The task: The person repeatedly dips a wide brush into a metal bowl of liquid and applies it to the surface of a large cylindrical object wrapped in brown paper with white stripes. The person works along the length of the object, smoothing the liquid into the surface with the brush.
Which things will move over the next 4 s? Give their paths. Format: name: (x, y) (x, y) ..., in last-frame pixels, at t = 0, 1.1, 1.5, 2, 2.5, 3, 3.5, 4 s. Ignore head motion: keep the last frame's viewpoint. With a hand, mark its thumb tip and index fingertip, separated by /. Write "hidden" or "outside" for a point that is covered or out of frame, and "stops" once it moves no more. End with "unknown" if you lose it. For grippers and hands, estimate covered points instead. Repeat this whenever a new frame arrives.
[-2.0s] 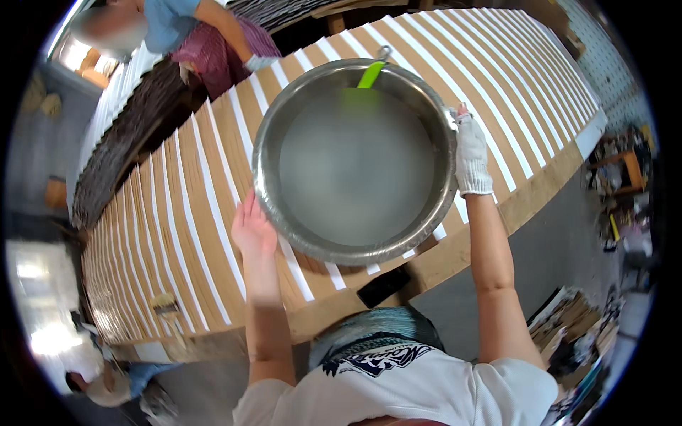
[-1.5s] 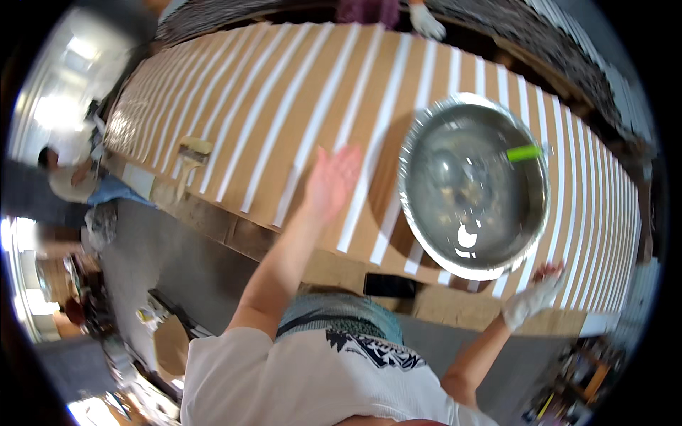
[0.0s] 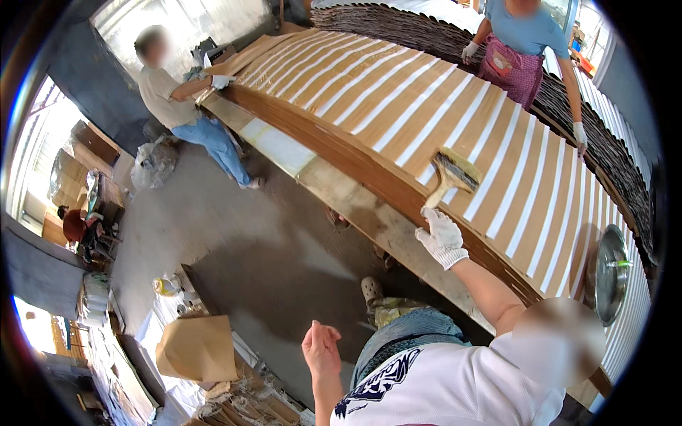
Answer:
wide wooden-handled brush: (451, 176) (461, 166) (460, 154) (493, 175) (479, 216) (487, 309) (431, 416) outside
left hand: (311, 323)/(326, 341) (363, 140)/(364, 129) (356, 170)/(365, 151) (346, 175)/(361, 153) (345, 172)/(360, 148) (378, 185)/(383, 188) (419, 311)/(419, 315) (455, 351)/(457, 351)
right hand: (419, 231)/(426, 211) (457, 194)/(468, 178) (471, 140)/(480, 139) (506, 169)/(503, 172) (501, 219)/(495, 222) (495, 331)/(502, 321) outside outside

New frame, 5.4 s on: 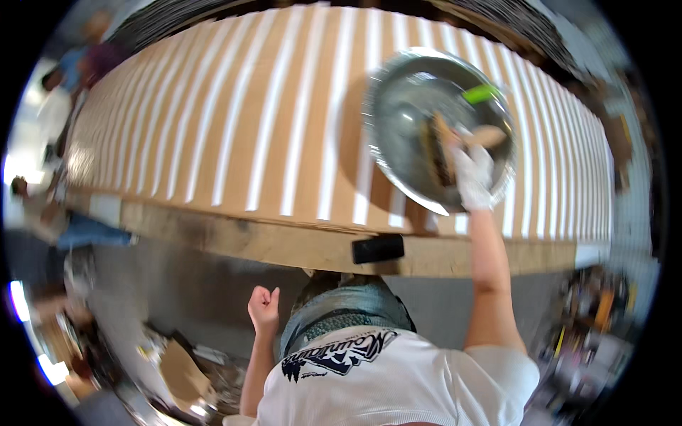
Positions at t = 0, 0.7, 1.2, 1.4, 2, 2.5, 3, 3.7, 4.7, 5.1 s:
wide wooden-handled brush: (452, 145) (469, 124) (248, 74) (182, 90) (108, 130) (101, 125) (128, 82) (121, 84) (101, 147) (105, 155)
left hand: (276, 289)/(268, 302) (227, 310)/(225, 306) (186, 329)/(188, 326) (165, 324)/(163, 319) (106, 256)/(103, 248) (103, 189)/(102, 174) (109, 193)/(110, 183) (111, 194)/(111, 187) (101, 186)/(99, 173) (101, 187)/(99, 174)
right hand: (456, 145)/(462, 144) (496, 130)/(485, 127) (266, 65)/(256, 75) (186, 80)/(181, 88) (104, 122)/(110, 120) (100, 122)/(102, 113) (129, 83)/(132, 75) (122, 84)/(124, 80) (102, 150)/(103, 146) (105, 157)/(107, 152)

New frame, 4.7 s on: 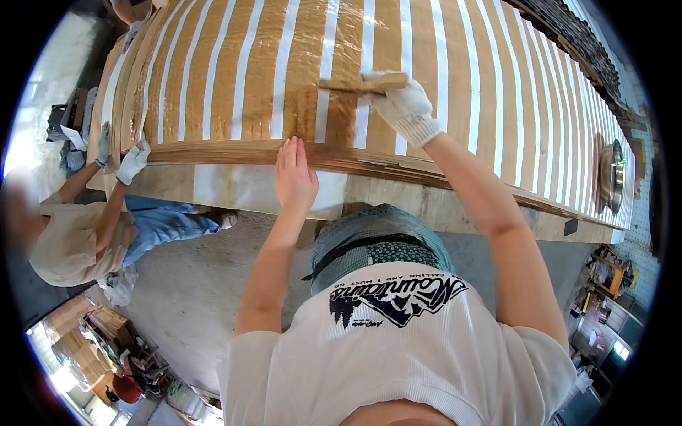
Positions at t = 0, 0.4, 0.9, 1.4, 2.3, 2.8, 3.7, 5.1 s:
wide wooden-handled brush: (358, 86) (360, 105) (393, 116) outside (408, 119) (413, 139) (378, 140) outside
left hand: (304, 167)/(300, 140) (302, 169)/(300, 142) (334, 177)/(354, 150) (334, 198)/(351, 174) (329, 185)/(352, 156) (333, 179)/(359, 148) (319, 152)/(289, 136) (340, 172)/(301, 168)
right hand: (372, 94)/(366, 87) (372, 112)/(372, 103) (411, 124)/(413, 108) outside (426, 119)/(420, 106) (425, 140)/(424, 131) (394, 133)/(391, 125) outside

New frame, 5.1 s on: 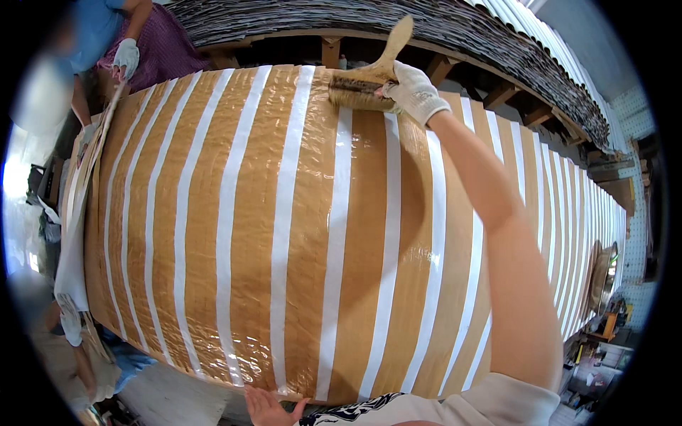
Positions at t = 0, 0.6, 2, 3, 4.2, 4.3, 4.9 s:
wide wooden-handled brush: (368, 80) (351, 51) (496, 167) (493, 261) (300, 95) (280, 93) (99, 172)
left hand: (304, 394)/(267, 387) (301, 397)/(269, 387) (258, 408)/(248, 389) (236, 400)/(229, 391) (220, 377)/(214, 365) stops
right hand: (380, 88)/(384, 69) (362, 61)/(370, 46) (516, 156)/(506, 156) (510, 255)/(497, 256) (277, 91)/(315, 77) (257, 90)/(297, 76) (82, 172)/(99, 155)

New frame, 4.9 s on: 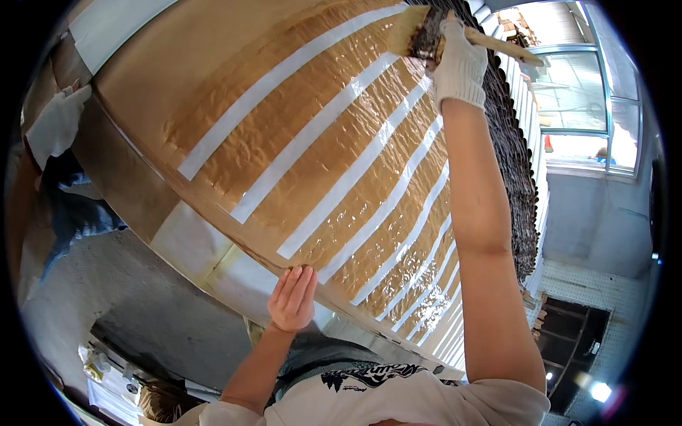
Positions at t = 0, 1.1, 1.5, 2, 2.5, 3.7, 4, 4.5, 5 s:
wide wooden-handled brush: (437, 36) (428, 279) (404, 263) (445, 292) (486, 267) (500, 177) (494, 131) (506, 201) (474, 173)
left hand: (308, 283)/(315, 275) (300, 276)/(313, 261) (286, 277)/(303, 258) (340, 318)/(367, 305) (332, 318)/(362, 307) (307, 336)/(326, 322) (305, 337)/(309, 317) (314, 338)/(332, 317) (312, 331)/(334, 318)
right hand: (446, 21)/(449, 33) (419, 281)/(443, 264) (398, 277)/(420, 260) (435, 303)/(442, 295) (477, 269)/(481, 267) (502, 170)/(501, 172) (489, 132)/(483, 129) (506, 189)/(509, 189) (479, 180)/(471, 180)

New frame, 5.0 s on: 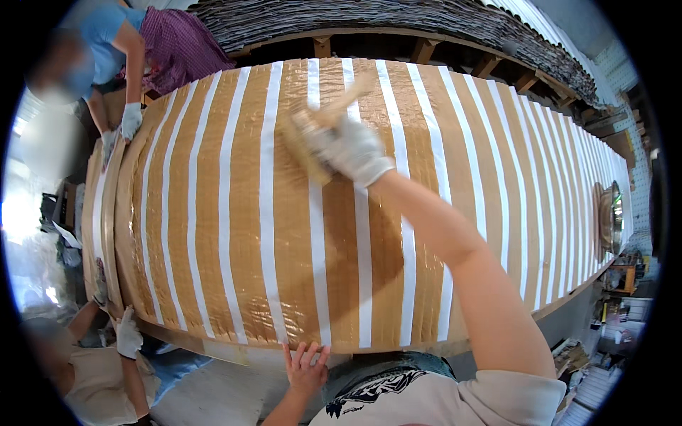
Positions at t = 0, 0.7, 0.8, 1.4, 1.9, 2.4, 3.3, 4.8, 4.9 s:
wide wooden-handled brush: (317, 128) (333, 196) (429, 195) (387, 265) (301, 296) (491, 265) (493, 321) (539, 417) (549, 409)
left hand: (321, 365)/(328, 349) (316, 359)/(330, 340) (316, 358)/(329, 341) (311, 359)/(322, 340) (291, 345)/(284, 328) (290, 342)/(287, 325) (356, 388)/(349, 391) outside/(533, 419) (540, 422)/(542, 414)
right hand: (319, 132)/(337, 129) (338, 196)/(351, 186) (419, 194)/(426, 188) (385, 276)/(401, 255) (309, 317)/(329, 306) (472, 281)/(488, 273) (506, 323)/(496, 318) (542, 412)/(550, 413) (548, 408)/(557, 408)

